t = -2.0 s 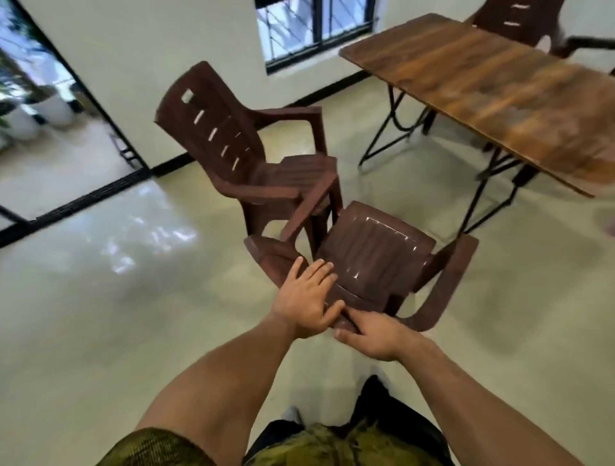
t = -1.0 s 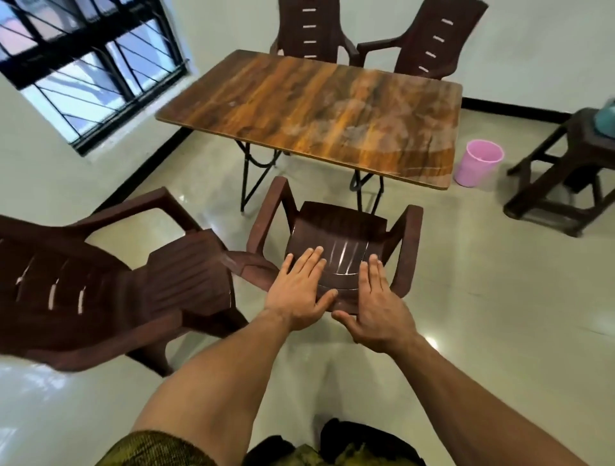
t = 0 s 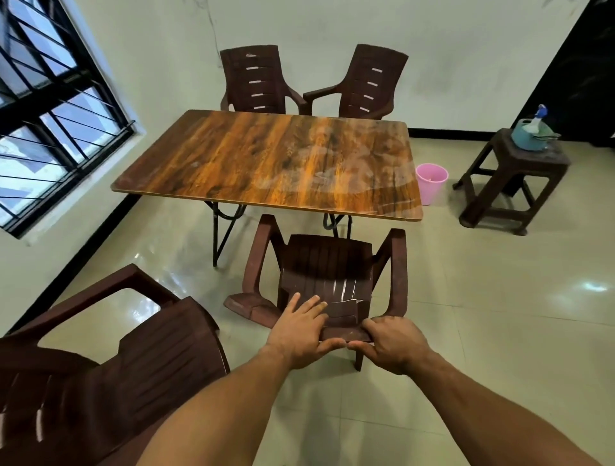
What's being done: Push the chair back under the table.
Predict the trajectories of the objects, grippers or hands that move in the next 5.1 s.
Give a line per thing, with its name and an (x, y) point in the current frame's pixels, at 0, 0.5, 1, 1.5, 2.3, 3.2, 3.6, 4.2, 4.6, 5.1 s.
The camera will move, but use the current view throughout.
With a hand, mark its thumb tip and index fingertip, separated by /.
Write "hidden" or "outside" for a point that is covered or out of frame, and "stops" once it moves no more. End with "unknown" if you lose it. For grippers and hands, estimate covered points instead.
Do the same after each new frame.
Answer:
brown plastic armchair: (106, 384) (106, 384) (106, 384) (106, 384) (108, 387) (141, 328) (181, 290) (182, 278) (187, 278) (188, 278)
left hand: (345, 338)/(326, 312) (320, 320)/(306, 295) (125, 386)/(126, 348) outside outside outside (38, 315)/(51, 302) (105, 297)/(117, 296) (135, 309)/(138, 299) (129, 300)/(141, 300)
right hand: (347, 341)/(362, 330) (336, 322)/(346, 284) (128, 391)/(162, 343) outside outside outside (51, 328)/(91, 317) (108, 295)/(137, 281) (210, 306)/(222, 292) (241, 314)/(235, 309)

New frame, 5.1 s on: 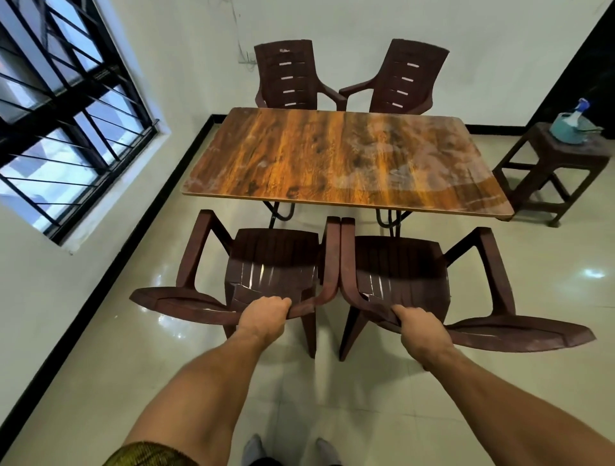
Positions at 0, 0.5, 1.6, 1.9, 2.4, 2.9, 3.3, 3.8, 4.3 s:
brown plastic armchair: (413, 293) (415, 294) (375, 257) stops
brown plastic armchair: (264, 283) (265, 287) (270, 72) stops
left hand: (277, 312)/(285, 310) (283, 314)/(289, 313) (146, 269)/(148, 250) (114, 248)/(122, 233) (144, 200)/(162, 182) (178, 172)/(199, 163) (192, 140)/(211, 139) (219, 108)/(235, 109) (238, 76)/(251, 75)
right hand: (409, 321)/(394, 316) (411, 326)/(394, 319) (150, 260)/(168, 243) (118, 245)/(140, 233) (158, 192)/(175, 183) (183, 166)/(200, 165) (200, 141)/(217, 150) (222, 100)/(235, 110) (241, 71)/(251, 75)

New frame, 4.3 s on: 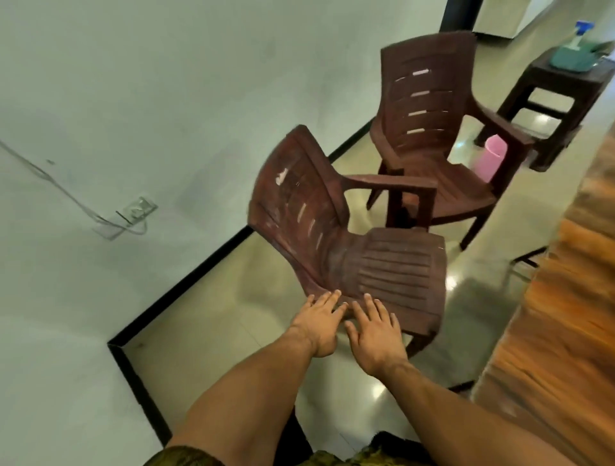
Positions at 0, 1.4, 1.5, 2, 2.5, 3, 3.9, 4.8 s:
brown plastic armchair: (346, 250) (328, 214) (322, 210) (332, 214) (372, 222) (382, 213) (389, 210) (447, 425)
left hand: (335, 329)/(344, 296) (288, 173)/(289, 175) (284, 173)/(286, 175) (295, 170)/(299, 173) (340, 176)/(342, 178) (344, 170)/(350, 175) (355, 169)/(361, 174) (395, 75)/(411, 75)
right hand: (348, 319)/(354, 298) (253, 167)/(273, 187) (252, 167)/(263, 193) (268, 161)/(274, 187) (315, 163)/(323, 194) (325, 158)/(325, 187) (338, 156)/(342, 188) (387, 69)/(407, 73)

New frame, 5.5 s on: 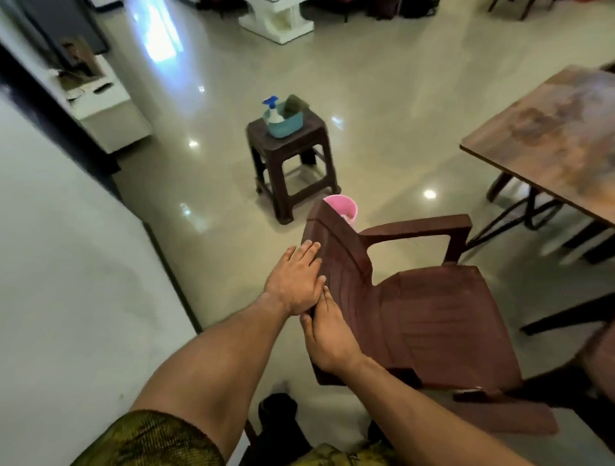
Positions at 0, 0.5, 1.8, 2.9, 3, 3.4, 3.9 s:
brown plastic armchair: (588, 370) (588, 370) (588, 370) outside outside outside outside
brown plastic armchair: (394, 312) (393, 325) (465, 277) (471, 274) (473, 276) (471, 279) (467, 281)
left hand: (324, 274)/(320, 255) (333, 280)/(323, 273) (491, 293)/(459, 290) (534, 320)/(534, 320) (541, 326)/(542, 327) (542, 341)/(549, 340) (535, 344)/(540, 344)
right hand: (303, 313)/(318, 282) (295, 300)/(310, 307) (483, 313)/(490, 314) outside outside outside outside

